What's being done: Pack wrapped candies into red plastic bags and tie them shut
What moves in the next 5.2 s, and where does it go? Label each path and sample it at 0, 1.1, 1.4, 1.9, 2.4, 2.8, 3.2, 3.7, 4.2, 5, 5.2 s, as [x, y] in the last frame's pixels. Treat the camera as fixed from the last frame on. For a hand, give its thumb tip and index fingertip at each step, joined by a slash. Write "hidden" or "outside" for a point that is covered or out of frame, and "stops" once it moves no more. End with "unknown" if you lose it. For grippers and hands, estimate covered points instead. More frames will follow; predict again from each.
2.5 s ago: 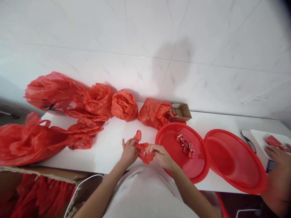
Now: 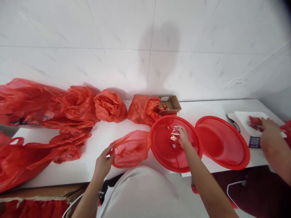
red plastic bag: [131, 149] [131, 143] [130, 144] [127, 143] [125, 143] stops
red wrapped candy: [176, 131] [128, 146] stops
red and gold wrapped candy: [173, 139] [173, 139] [161, 132] [146, 133] [119, 140] stops
small red wrapped candy: [168, 128] [168, 128] [168, 128] [168, 128] [166, 127] [159, 129] [120, 148] [120, 148] [120, 148] hidden hidden
red and white wrapped candy: [174, 145] [174, 145] [174, 145] [174, 145] [174, 145] [174, 145] [174, 145] [167, 145] [115, 148] hidden hidden
red and white wrapped candy: hidden [179, 142] [179, 142] [179, 142] [179, 142] [179, 142] [179, 142] [179, 142] [179, 142] [158, 139] [156, 140]
left hand: [114, 154]/[115, 146] [118, 151]/[116, 139] [117, 150]/[113, 139] [115, 150]/[110, 139] [115, 151]/[110, 140] [111, 149]/[103, 144] [111, 148]/[111, 147] [112, 146]/[112, 142] stops
right hand: [177, 128]/[177, 127] [149, 133]/[147, 130] [162, 133]/[162, 128] [144, 133]/[142, 134] [162, 128]/[161, 125] [157, 128]/[155, 127] [153, 133]/[153, 128] [165, 145]/[166, 143] [164, 136]/[166, 130] [158, 140]/[159, 135] [159, 142]/[158, 140]

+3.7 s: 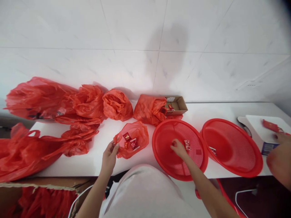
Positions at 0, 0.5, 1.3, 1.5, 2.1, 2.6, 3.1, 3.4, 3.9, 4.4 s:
red plastic bag: [132, 140] [130, 139] [131, 140] [130, 140] [129, 141] [129, 141] [127, 145] [126, 143] [126, 142] [132, 158]
red and white wrapped candy: [173, 145] [122, 145] hidden hidden hidden hidden hidden hidden hidden hidden
red and white wrapped candy: [187, 145] [187, 145] [164, 138] [162, 140] [130, 140] [130, 140] [130, 140] hidden hidden hidden
small red and gold wrapped candy: [185, 150] [185, 150] [185, 150] [185, 150] [185, 150] [170, 142] hidden hidden hidden hidden
left hand: [119, 142]/[119, 138] [119, 143]/[118, 138] [120, 142]/[119, 137] [119, 142]/[118, 137] [117, 144]/[116, 139] [118, 144]/[116, 138] [112, 150]/[113, 148] [100, 146]/[103, 146] [96, 142]/[98, 143] [132, 161]/[136, 149]
right hand: [171, 145]/[172, 143] [170, 136]/[172, 130] [164, 139]/[164, 135] [165, 141]/[163, 139] [171, 145]/[172, 139] [166, 141]/[166, 142] [140, 132]/[140, 131] [151, 128]/[151, 129] [155, 128]/[158, 128] [129, 163]/[126, 164]

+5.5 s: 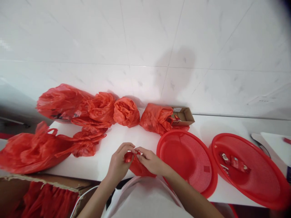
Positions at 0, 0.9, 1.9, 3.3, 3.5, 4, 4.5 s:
red plastic bag: [140, 165] [122, 175] [133, 177] [135, 188] [136, 186] [132, 160] [124, 163]
left hand: [130, 155]/[134, 154] [120, 160]/[128, 161] [128, 161]/[132, 152] [135, 176]/[140, 168] [133, 173]/[138, 166] [111, 153]/[113, 153] [119, 160]/[124, 158]
right hand: [137, 154]/[133, 155] [133, 167]/[132, 161] [138, 170]/[136, 167] [146, 192]/[138, 188] [145, 189]/[138, 185] [142, 158]/[139, 158] [145, 156]/[142, 155]

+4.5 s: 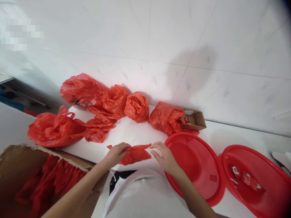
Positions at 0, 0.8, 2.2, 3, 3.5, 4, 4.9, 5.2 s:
red plastic colander basket: [195, 170] [195, 170] [201, 165] [252, 179] [274, 186] stops
red plastic colander basket: [260, 186] [260, 186] [264, 183] [210, 154] [191, 161] [199, 168] stops
red plastic bag: [134, 154] [94, 140] [92, 143] stops
red plastic bag: hidden hidden hidden hidden hidden [178, 119] [177, 121] [160, 139]
left hand: [128, 151]/[132, 149] [88, 141]/[91, 138] [167, 159]/[164, 149] [179, 162]/[181, 156] [148, 145]/[147, 145] [155, 152]/[155, 151] [156, 127]/[164, 132] [155, 134]/[154, 138]
right hand: [153, 152]/[150, 150] [163, 156]/[160, 157] [242, 196]/[245, 198] [223, 200]/[218, 192] [199, 197]/[195, 190] [196, 157]/[195, 152] [170, 136]/[165, 133] [157, 160]/[152, 157]

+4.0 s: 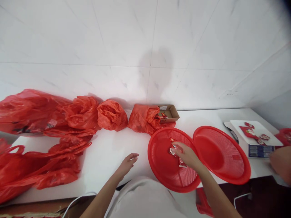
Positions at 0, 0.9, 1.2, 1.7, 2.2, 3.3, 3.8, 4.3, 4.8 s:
red plastic bag: [153, 119] [146, 124] [137, 144] [134, 144] [134, 145] [138, 158] [130, 152] [123, 162] [133, 157]
left hand: [138, 158]/[139, 156] [131, 133]/[141, 135] [131, 142]/[133, 145] [132, 144]/[132, 144] [113, 159]/[109, 160] [129, 158]/[125, 147] [123, 152]/[125, 150] [101, 168]/[102, 166] [114, 162]/[117, 148]
right hand: [174, 149]/[173, 144] [143, 140]/[138, 138] [138, 167]/[132, 168] [132, 151]/[133, 150] [159, 133]/[161, 134] [143, 143]/[144, 139] [133, 151]/[129, 152] [139, 161]/[139, 154] [172, 147]/[172, 141]

